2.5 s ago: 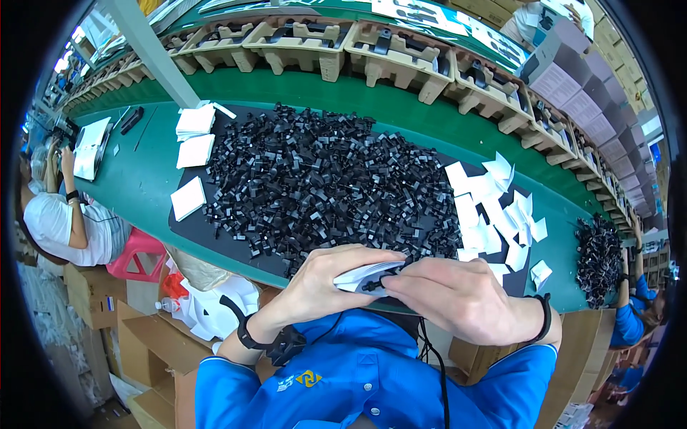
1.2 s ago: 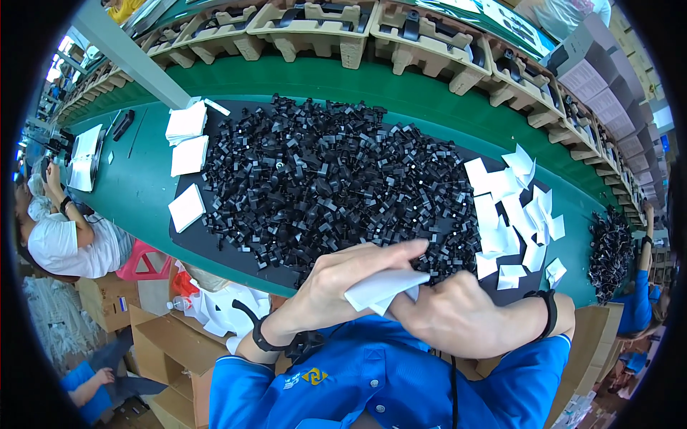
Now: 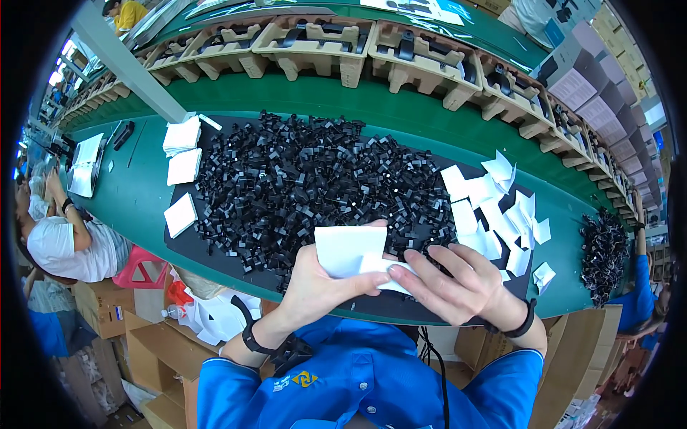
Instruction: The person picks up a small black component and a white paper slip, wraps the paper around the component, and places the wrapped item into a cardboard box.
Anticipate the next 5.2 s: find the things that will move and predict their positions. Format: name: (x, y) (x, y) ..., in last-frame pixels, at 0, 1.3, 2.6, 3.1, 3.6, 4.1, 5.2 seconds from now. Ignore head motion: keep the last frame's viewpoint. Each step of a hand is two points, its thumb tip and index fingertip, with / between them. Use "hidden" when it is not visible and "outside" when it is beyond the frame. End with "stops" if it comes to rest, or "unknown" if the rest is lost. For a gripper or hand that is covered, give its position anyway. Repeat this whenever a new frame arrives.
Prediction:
stack of white paper sleeves: (348, 247) (229, 238) (368, 273) (368, 267) (360, 278) (361, 286) (345, 275)
white paper sleeve: hidden hidden (369, 285) (364, 282) (358, 285) (355, 297) (356, 283)
left hand: (380, 274)/(376, 226) (237, 227)/(249, 216) (388, 296)/(400, 274) (385, 300)/(391, 273) (372, 296)/(385, 258) (373, 316)/(384, 279) (362, 291)/(373, 253)
right hand: (418, 282)/(400, 270) (389, 49)/(391, 48) (401, 298)/(390, 280) (394, 287)/(387, 274) (383, 298)/(368, 284) (373, 310)/(374, 300) (396, 282)/(387, 265)

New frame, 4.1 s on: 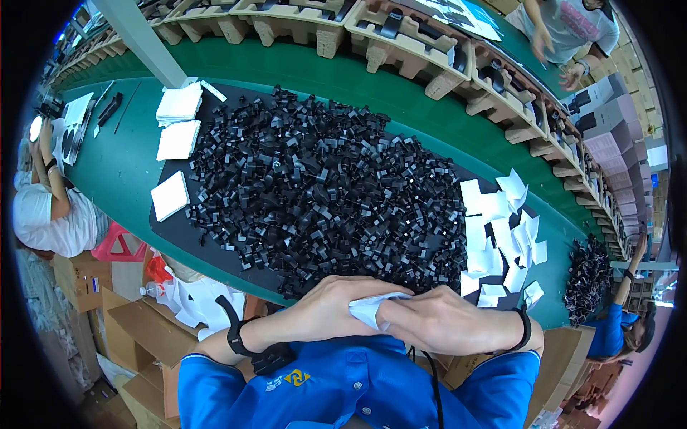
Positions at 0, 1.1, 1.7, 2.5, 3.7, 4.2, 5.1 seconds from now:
stack of white paper sleeves: (376, 299) (364, 290) (351, 280) (321, 285) (379, 311) (275, 245) (252, 236)
white paper sleeve: (369, 311) (375, 301) (363, 299) (378, 302) (402, 313) (439, 54) hidden
left hand: (385, 331)/(401, 294) (378, 307)/(398, 271) (366, 294)/(390, 263) (365, 304)/(338, 223) (398, 310)/(409, 267) (293, 239)/(298, 217) (260, 231)/(271, 205)
right hand: (388, 327)/(389, 316) (426, 309)/(423, 294) (402, 317)/(392, 296) (408, 319)/(406, 284) (412, 314)/(419, 304) (440, 55)/(453, 62) (396, 40)/(401, 27)

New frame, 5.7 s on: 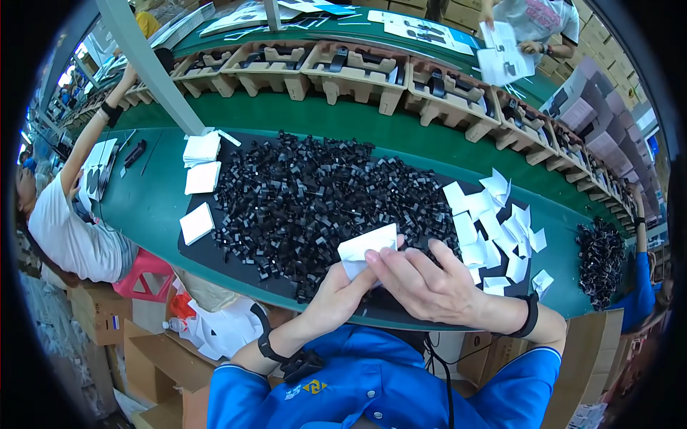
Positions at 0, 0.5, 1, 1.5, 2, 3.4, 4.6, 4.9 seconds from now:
stack of white paper sleeves: (368, 243) (377, 274) (370, 303) (317, 277) (326, 280) (326, 277) (359, 268) (370, 295)
white paper sleeve: (359, 265) (369, 288) (365, 316) (323, 289) (332, 291) (360, 280) (394, 281) (407, 299)
left hand: (379, 266)/(392, 245) (387, 301)/(395, 272) (377, 339)/(392, 306) (346, 309)/(347, 264) (355, 308)/(354, 267) (364, 294)/(331, 225) (390, 285)/(377, 238) (392, 300)/(394, 265)
right hand: (395, 275)/(379, 254) (398, 298)/(388, 283) (398, 338)/(386, 330) (377, 221)/(385, 212) (380, 224)/(386, 216) (381, 305)/(374, 272) (410, 291)/(403, 271) (417, 302)/(418, 289)

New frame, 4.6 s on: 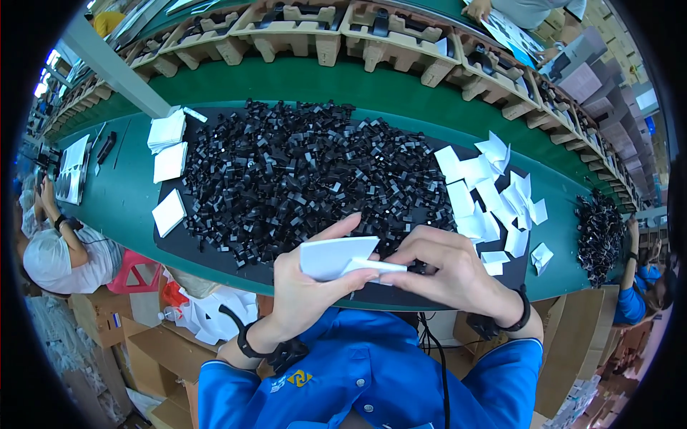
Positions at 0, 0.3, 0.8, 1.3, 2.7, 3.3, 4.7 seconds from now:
stack of white paper sleeves: (335, 256) (349, 287) (335, 241) (347, 229) (290, 256) (335, 256) (325, 276)
white paper sleeve: (376, 270) (392, 292) (500, 200) hidden hidden hidden hidden
white paper sleeve: hidden hidden hidden hidden (290, 272) (336, 273) (374, 297)
left hand: (372, 277)/(356, 220) (376, 291)/(376, 252) (343, 241)/(352, 222) (361, 242)/(373, 221) (322, 278)/(317, 248) (354, 278)/(352, 237) (364, 301)/(338, 214)
right hand: (395, 282)/(386, 259) (403, 296)/(404, 281) (510, 203)/(512, 207) (365, 251)/(357, 192) (362, 215)/(359, 199) (383, 289)/(374, 265) (386, 302)/(381, 281)

